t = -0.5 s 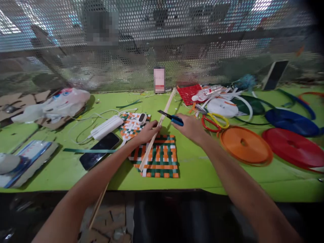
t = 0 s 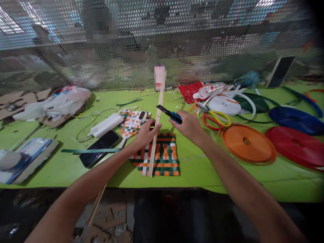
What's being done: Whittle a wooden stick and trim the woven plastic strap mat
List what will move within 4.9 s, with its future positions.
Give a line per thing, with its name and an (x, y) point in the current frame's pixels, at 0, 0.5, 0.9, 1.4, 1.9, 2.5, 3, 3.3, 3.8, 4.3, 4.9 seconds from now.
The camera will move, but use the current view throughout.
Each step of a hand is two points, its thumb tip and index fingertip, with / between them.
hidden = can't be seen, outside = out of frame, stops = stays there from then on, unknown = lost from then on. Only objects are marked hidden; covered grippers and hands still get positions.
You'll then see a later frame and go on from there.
wooden stick: (157, 122) (168, 127) (164, 119) (161, 121) (162, 123) (161, 123) stops
blue utility knife: (173, 116) (183, 115) (177, 109) (171, 121) (177, 114) (173, 121) stops
left hand: (161, 123)/(157, 128) (169, 133)/(165, 139) (164, 128)/(161, 137) (163, 127)/(160, 135) stops
right hand: (171, 119)/(176, 119) (172, 111)/(180, 117) (175, 114)/(176, 106) (172, 127)/(172, 124) (173, 117)/(176, 120) (169, 120)/(173, 126) stops

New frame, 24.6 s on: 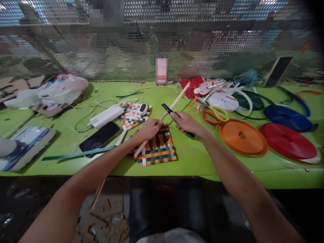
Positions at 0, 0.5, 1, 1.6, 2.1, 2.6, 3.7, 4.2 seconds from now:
wooden stick: (162, 119) (161, 120) (158, 117) (158, 117) (142, 100) (156, 112) (160, 117) (161, 118)
blue utility knife: (177, 119) (176, 121) (174, 125) (177, 109) (181, 104) (184, 99) (178, 108) (171, 115)
left hand: (162, 123)/(157, 129) (162, 122)/(157, 130) (160, 119)/(156, 127) (161, 118)/(157, 126) (145, 102)/(144, 112) (158, 113)/(155, 120) (163, 119)/(160, 127) (164, 119)/(160, 128)
right hand: (172, 114)/(175, 121) (169, 115)/(173, 122) (167, 116)/(172, 124) (172, 110)/(174, 110) unknown

